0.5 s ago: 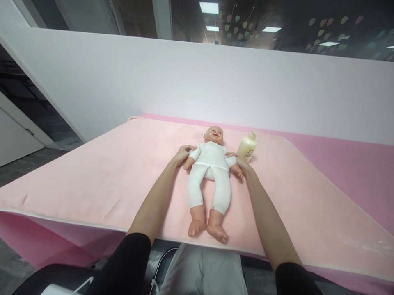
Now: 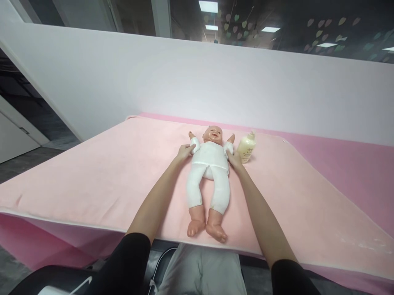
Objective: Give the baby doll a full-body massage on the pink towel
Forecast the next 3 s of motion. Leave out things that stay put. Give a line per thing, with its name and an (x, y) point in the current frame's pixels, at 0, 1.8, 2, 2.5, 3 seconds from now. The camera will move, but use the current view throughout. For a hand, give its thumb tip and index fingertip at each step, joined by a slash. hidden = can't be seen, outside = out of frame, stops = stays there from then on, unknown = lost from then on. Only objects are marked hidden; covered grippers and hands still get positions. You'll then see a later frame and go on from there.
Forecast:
left hand: (196, 145)/(195, 150) (182, 152)/(186, 150) (176, 148)/(182, 147) (175, 146)/(182, 145) (180, 151)/(183, 149)
right hand: (226, 150)/(225, 153) (238, 164)/(235, 158) (239, 166)/(236, 161) (242, 158)/(237, 160) (239, 160)/(235, 163)

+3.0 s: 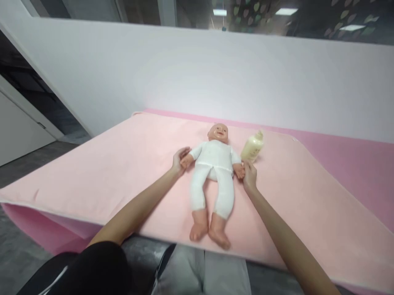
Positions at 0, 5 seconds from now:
baby doll in white outfit: (214, 165) (216, 179)
left hand: (184, 151)/(187, 150) (194, 178)/(197, 168)
right hand: (245, 163)/(241, 165) outside

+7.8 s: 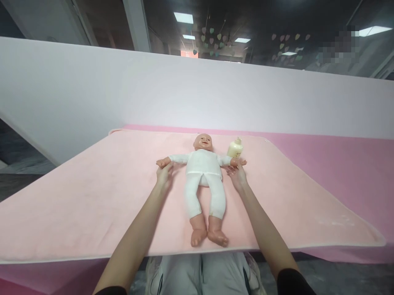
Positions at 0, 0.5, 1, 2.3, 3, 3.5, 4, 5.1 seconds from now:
left hand: (175, 164)/(170, 162) (179, 163)/(175, 162) (174, 162)/(167, 158) (200, 180)/(205, 165) (194, 231)/(195, 208) (195, 180)/(195, 164) (197, 226)/(197, 203) (195, 202)/(199, 182)
right hand: (237, 160)/(233, 160) (228, 163)/(228, 162) (233, 165)/(234, 163) (214, 163)/(215, 158) unknown

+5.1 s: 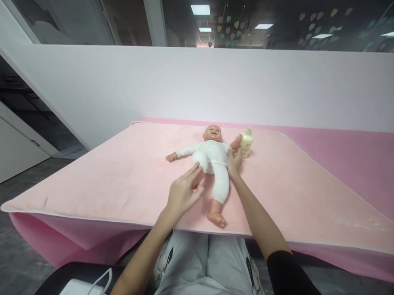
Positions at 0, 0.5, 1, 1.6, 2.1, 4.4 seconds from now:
left hand: (198, 184)/(203, 167) (203, 175)/(206, 163) (198, 175)/(203, 163) (194, 196)/(194, 182) (202, 162)/(206, 150) (178, 145)/(181, 144)

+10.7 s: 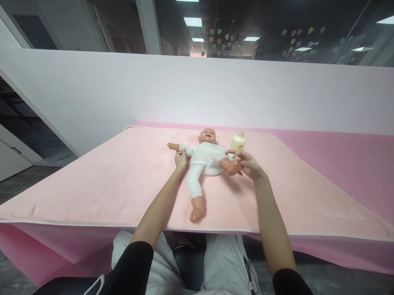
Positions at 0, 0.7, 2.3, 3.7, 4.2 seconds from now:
right hand: (239, 160)/(232, 158) (223, 162)/(221, 163) (249, 157)/(245, 161) (247, 154)/(246, 159) unknown

